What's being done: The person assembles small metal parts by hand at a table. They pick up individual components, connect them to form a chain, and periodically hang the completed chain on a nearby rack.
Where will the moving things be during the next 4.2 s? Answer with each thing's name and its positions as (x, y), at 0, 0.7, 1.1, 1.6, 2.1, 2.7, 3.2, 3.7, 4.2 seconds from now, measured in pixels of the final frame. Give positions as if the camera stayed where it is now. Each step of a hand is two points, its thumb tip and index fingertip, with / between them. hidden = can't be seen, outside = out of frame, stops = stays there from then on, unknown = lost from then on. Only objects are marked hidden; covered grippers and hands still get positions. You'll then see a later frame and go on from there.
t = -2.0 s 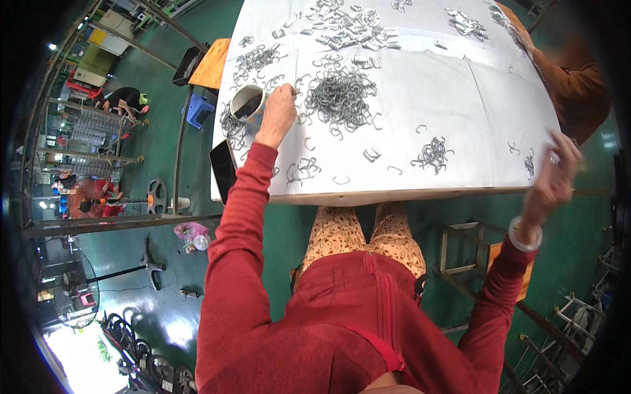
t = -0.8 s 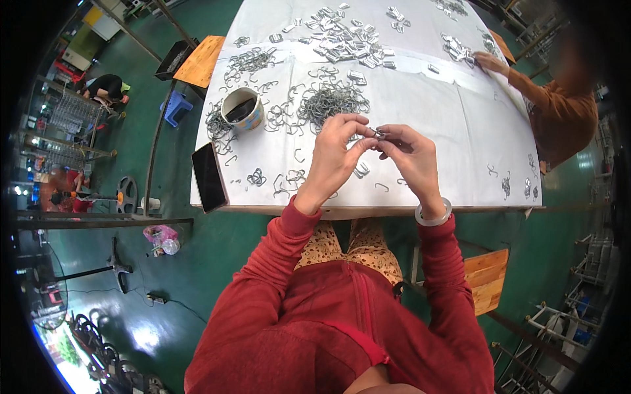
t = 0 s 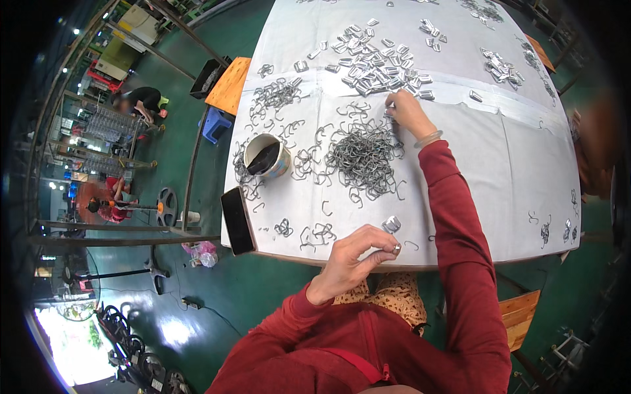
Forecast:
chain of silver metal buckles and hooks: (396, 248) (395, 274) (411, 266) (519, 264) (509, 291) (501, 265) (493, 284) (461, 342) (483, 321)
silver metal buckle: (390, 111) (429, 227) (441, 232) (542, 258) (541, 285) (524, 254) (520, 270) (488, 320) (503, 310)
left hand: (390, 253)/(390, 248) (412, 252)/(413, 246) (418, 252)/(420, 238) (336, 108)/(334, 105) (450, 203)/(446, 196) (349, 102)/(351, 97) (340, 114)/(340, 111) (410, 212)/(405, 204) (445, 210)/(441, 204)
right hand: (389, 111)/(391, 104) (434, 236)/(431, 225) (445, 245)/(451, 230) (540, 272)/(549, 253) (544, 295)/(550, 282) (527, 262)/(538, 250) (523, 277)/(535, 263) (489, 327)/(502, 315) (504, 316)/(516, 304)

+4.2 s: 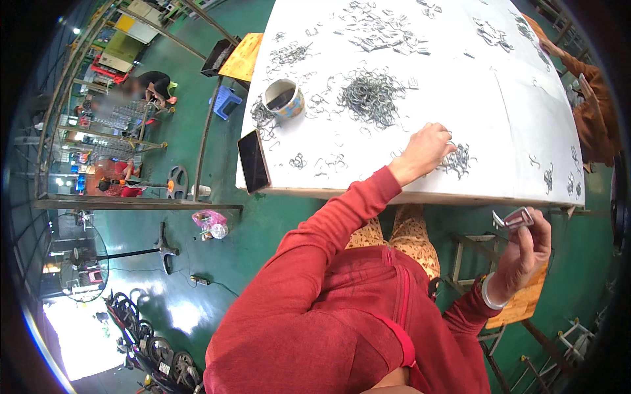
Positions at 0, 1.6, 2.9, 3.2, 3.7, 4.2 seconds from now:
chain of silver metal buckles and hooks: (500, 221) (449, 204) (440, 213) (447, 204) (456, 221) (436, 236)
silver metal buckle: (413, 84) (413, 84) (460, 189) (463, 204) (465, 219) (451, 222)
left hand: (448, 145)/(444, 140) (441, 211)/(443, 203) (439, 210)/(443, 202) (437, 192)/(441, 181) (413, 89)/(410, 87) (438, 186)/(444, 181)
right hand: (520, 228)/(530, 213) (448, 213)/(452, 201) (462, 198)/(469, 184) (465, 212)/(473, 200) (468, 225)/(475, 213) (457, 228)/(460, 217)

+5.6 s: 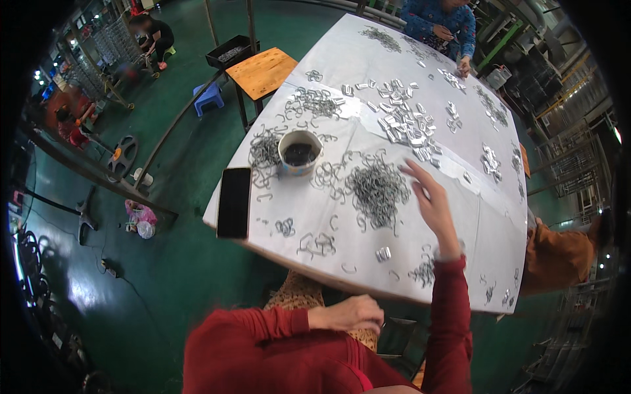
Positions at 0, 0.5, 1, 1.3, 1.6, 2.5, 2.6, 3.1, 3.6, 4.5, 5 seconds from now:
chain of silver metal buckles and hooks: hidden hidden hidden hidden hidden hidden hidden (413, 324) (426, 334) (427, 328) (427, 329)
bunch of silver metal buckles: (411, 131) (411, 131) (411, 131) (420, 142) (441, 172) (454, 228) stops
silver metal buckle: hidden hidden hidden hidden hidden (444, 207) (440, 207) (428, 316) (438, 330) (441, 320) hidden
left hand: (376, 332)/(377, 323) (373, 329)/(373, 323) (370, 318)/(370, 312) (365, 326)/(365, 320) (370, 322)/(368, 317) (391, 342)/(396, 335) (393, 341)/(397, 334) (409, 333)/(409, 319) (425, 288)/(432, 275) (435, 325)/(438, 319) (421, 328)/(426, 328)
right hand: (413, 182)/(406, 161) (350, 107)/(346, 100) (335, 92)/(335, 81) (387, 119)/(389, 107) (423, 167)/(427, 154) (439, 211)/(445, 209) (435, 212)/(441, 207) (429, 322)/(438, 313) (437, 336)/(445, 330) (438, 328)/(445, 322) (455, 291)/(461, 282)

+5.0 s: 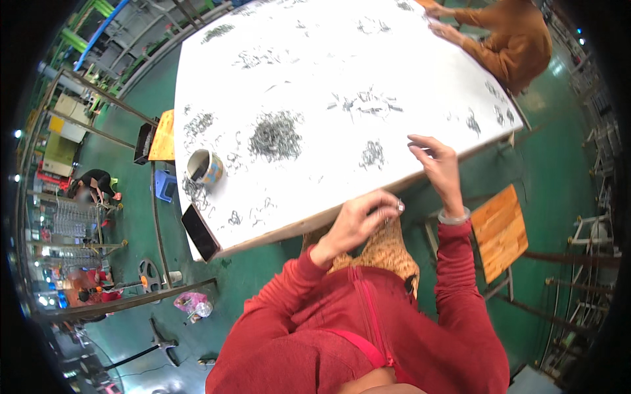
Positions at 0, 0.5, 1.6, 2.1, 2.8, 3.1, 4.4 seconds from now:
chain of silver metal buckles and hooks: (399, 207) (390, 209) (379, 204) (390, 211) (391, 221) (401, 202) (384, 202)
silver metal buckle: hidden (398, 125) (392, 197) (401, 199) (398, 209) hidden hidden
left hand: (392, 211)/(398, 207) (382, 215)/(387, 206) (296, 125)/(296, 122) (305, 121)/(303, 119) (371, 187)/(374, 183) (395, 209)/(394, 201) (385, 201)/(387, 193)
right hand: (414, 151)/(412, 137) (402, 124)/(398, 120) (399, 205)/(400, 190) (406, 207)/(409, 193) (406, 214)/(406, 203) (404, 210)/(404, 199) (408, 179)/(399, 160)

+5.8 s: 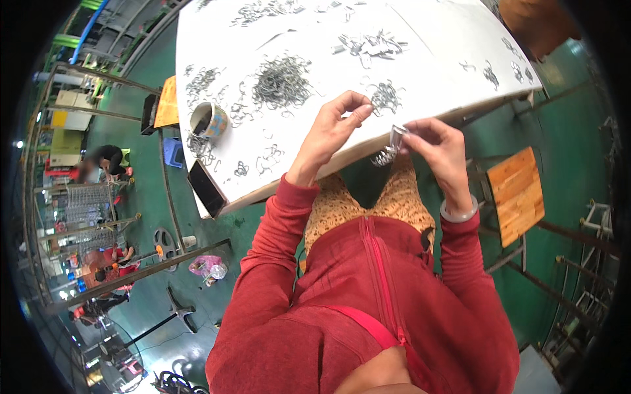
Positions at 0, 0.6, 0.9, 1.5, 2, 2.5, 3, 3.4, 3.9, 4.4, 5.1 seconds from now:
chain of silver metal buckles and hooks: (386, 154) (400, 140) (394, 143) (388, 126) (379, 135) (385, 141) (386, 153) (385, 153) (398, 143) (391, 149) (384, 131)
silver metal buckle: (366, 61) (365, 63) (364, 63) (385, 108) (386, 118) (393, 128) (395, 135) (396, 132) hidden hidden hidden
silver metal buckle: hidden hidden hidden hidden hidden hidden hidden hidden hidden (376, 51) (397, 117)
left hand: (368, 107)/(368, 108) (391, 142)/(390, 134) (387, 147)/(388, 141) (381, 133)/(379, 126) (377, 139)/(366, 121) (307, 69)/(306, 67) (312, 68)/(314, 69) (385, 133)/(388, 131) (389, 146)/(395, 142) (393, 155)/(393, 149) (393, 135)/(384, 124)
right hand: (406, 137)/(404, 127) (410, 135)/(406, 125) (371, 65)/(370, 58) (392, 110)/(386, 92) (399, 125)/(397, 112) (403, 137)/(400, 124) (406, 139)/(406, 120) (405, 139)/(405, 126) (421, 118)/(414, 110) (370, 54)/(377, 47) (405, 123)/(401, 105)

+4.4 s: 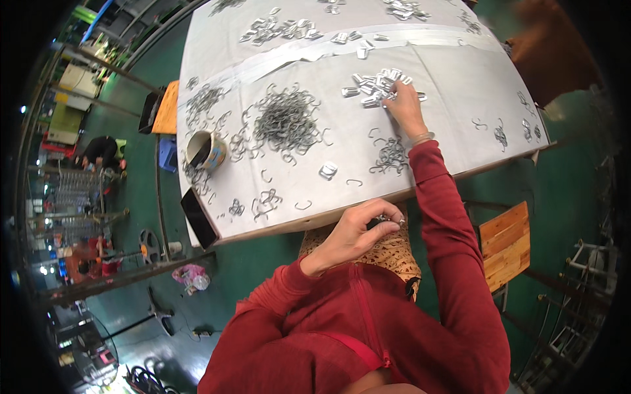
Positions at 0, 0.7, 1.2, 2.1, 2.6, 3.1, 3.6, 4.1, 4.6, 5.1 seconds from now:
chain of silver metal buckles and hooks: (392, 221) (389, 206) (390, 214) (391, 249) (383, 234) (375, 229) (392, 229) (409, 221) (392, 222) (402, 217)
silver metal buckle: (390, 96) (405, 195) (405, 209) (410, 238) (397, 239) (389, 230) (407, 206) hidden hidden hidden
silver metal buckle: hidden hidden hidden hidden hidden hidden hidden hidden (409, 112) (416, 202)
left hand: (393, 227)/(395, 221) (398, 212)/(390, 198) (339, 146)/(343, 134) (310, 101)/(310, 99) (370, 133)/(374, 129) (312, 91)/(311, 87) (399, 221)/(397, 212) (402, 227)/(405, 220) (389, 229)/(388, 223) (403, 225)/(401, 208)
right hand: (384, 99)/(392, 91) (412, 202)/(412, 183) (413, 216)/(415, 199) (416, 245)/(419, 230) (404, 243)/(404, 228) (398, 234)/(395, 220) (413, 218)/(414, 201) (441, 175)/(435, 166) (413, 117)/(414, 100) (422, 211)/(428, 192)

